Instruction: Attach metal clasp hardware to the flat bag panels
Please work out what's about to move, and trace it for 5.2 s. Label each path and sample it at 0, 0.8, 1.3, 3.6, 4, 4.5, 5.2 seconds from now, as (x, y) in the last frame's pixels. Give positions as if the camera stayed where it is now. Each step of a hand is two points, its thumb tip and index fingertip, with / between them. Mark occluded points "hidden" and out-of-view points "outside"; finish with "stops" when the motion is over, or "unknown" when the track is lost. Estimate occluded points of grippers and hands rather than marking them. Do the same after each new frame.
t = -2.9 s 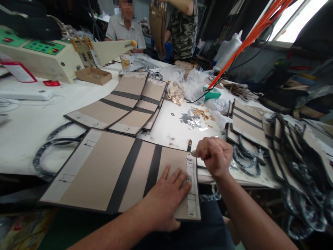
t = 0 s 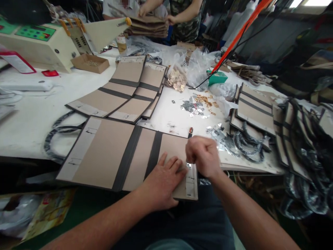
beige bag panel with black stripes and handles: (130, 158) (134, 161) (99, 224) (229, 200) (219, 178) (223, 176) (225, 178)
hand tool with wrapped handle: (195, 157) (225, 196) hidden hidden hidden (206, 151) (178, 155)
left hand: (180, 203)/(189, 172) (180, 205)/(189, 176) outside/(198, 224) (157, 193)/(163, 175) (173, 181)/(174, 174) (177, 173)/(177, 169) (178, 173)/(177, 168)
right hand: (193, 140)/(198, 160) (211, 177)/(217, 199) (194, 237)/(204, 217) unknown

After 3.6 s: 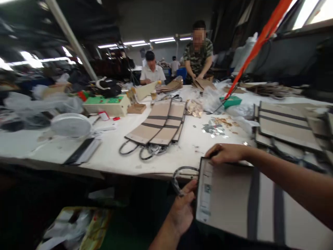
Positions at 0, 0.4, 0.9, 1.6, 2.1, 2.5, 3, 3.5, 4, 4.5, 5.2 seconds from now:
beige bag panel with black stripes and handles: (263, 205) (252, 189) (257, 187) (259, 189) (256, 190) (256, 191) (269, 205) (262, 202) (255, 196) (249, 194) (242, 188)
hand tool with wrapped handle: hidden hidden (229, 159) (207, 163) (204, 160) (214, 160) (223, 171) (230, 179) (226, 177) (224, 177) (224, 155)
left hand: (195, 194)/(197, 183) (207, 189)/(207, 186) (209, 182)/(209, 182) (210, 182)/(209, 181) (209, 183)/(209, 183) (209, 184)/(209, 183) (211, 194)/(209, 191) (185, 179)/(173, 169) (200, 169)/(200, 160) (197, 169)/(200, 160) (196, 170)/(198, 160)

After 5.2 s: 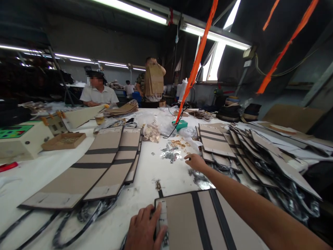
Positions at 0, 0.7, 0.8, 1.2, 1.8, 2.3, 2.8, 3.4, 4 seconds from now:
beige bag panel with black stripes and handles: (208, 226) (223, 237) (223, 240) (220, 235) (221, 236) (221, 238) (222, 243) (232, 245) (236, 237)
hand tool with wrapped handle: (185, 187) (182, 165) (176, 182) (172, 198) (171, 199) (172, 199) (186, 198) (171, 187) (156, 195)
small silver metal plate: hidden (175, 170) (167, 191) (165, 204) (164, 205) (164, 205) stops
left hand: (159, 225)/(161, 205) (163, 226)/(162, 204) (164, 226)/(162, 205) (166, 227)/(162, 205) (166, 227)/(162, 206) (161, 207)/(158, 201) (164, 205)/(158, 209) (164, 206)/(159, 209) (161, 206)/(157, 211)
right hand: (187, 161)/(185, 159) (177, 172)/(177, 173) (171, 189)/(170, 190) (169, 206)/(167, 209) (168, 207)/(166, 208) (168, 207)/(168, 207) (168, 189)/(171, 194) (167, 170)/(172, 184) (148, 182)/(157, 197)

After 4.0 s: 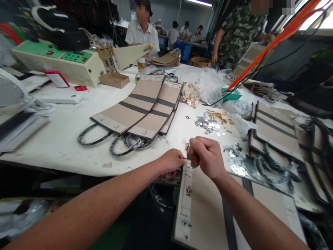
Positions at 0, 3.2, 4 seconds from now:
beige bag panel with black stripes and handles: (237, 212) (281, 124) (281, 124)
beige bag panel with black stripes and handles: (136, 103) (134, 66) (160, 170)
hand tool with wrapped handle: (196, 156) (237, 167) (220, 243)
left hand: (187, 163)/(183, 165) (130, 69)/(126, 66) (155, 202)/(179, 193)
right hand: (189, 138)/(195, 157) (223, 155)/(221, 165) (238, 201)/(218, 201)

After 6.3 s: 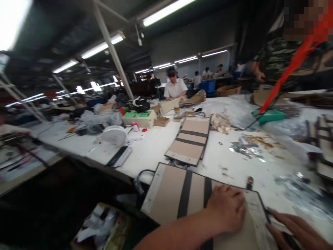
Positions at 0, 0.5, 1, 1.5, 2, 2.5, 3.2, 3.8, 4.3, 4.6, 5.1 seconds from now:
beige bag panel with black stripes and handles: (197, 205) (196, 205) (195, 206) (198, 193) (199, 194) (197, 201) (196, 203) (195, 200) (196, 192) stops
hand tool with wrapped handle: hidden hidden hidden (267, 203) (292, 194) (315, 185) (260, 184) (257, 188) (287, 170) (280, 171) (270, 171)
small silver metal plate: hidden hidden hidden hidden hidden (299, 187) (247, 187) (247, 189) (250, 190) stops

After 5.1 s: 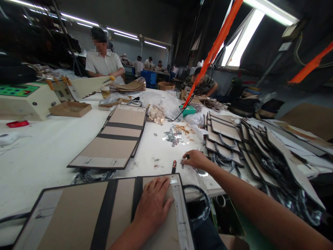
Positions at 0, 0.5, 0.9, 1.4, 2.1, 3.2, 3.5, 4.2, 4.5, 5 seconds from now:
beige bag panel with black stripes and handles: (120, 217) (119, 220) (119, 227) (120, 225) (119, 229) (121, 225) (121, 227) (123, 227) stops
hand tool with wrapped handle: (188, 157) (185, 156) (186, 155) (187, 191) (183, 196) (185, 202) (187, 200) (186, 200) (188, 199) (192, 198)
small silver clasp washer: (183, 165) (183, 166) (182, 163) (178, 204) (180, 209) (180, 213) (180, 211) (180, 210) (181, 209) (182, 207)
left hand: (169, 197)/(171, 180) (170, 199)/(171, 181) (171, 199)/(171, 181) (174, 201)/(174, 182) (180, 211)/(174, 183) (180, 213)/(175, 183) (180, 212)/(175, 182) (178, 210)/(176, 183) (178, 209)/(176, 182) (178, 206)/(176, 181)
right hand: (184, 162)/(184, 159) (182, 163)/(184, 161) (184, 161)/(183, 159) (182, 201)/(180, 199) (183, 204)/(179, 205) (183, 204)/(180, 205) (184, 206)/(179, 205) (184, 206)/(179, 203) (185, 206)/(179, 203) (187, 207)/(184, 205)

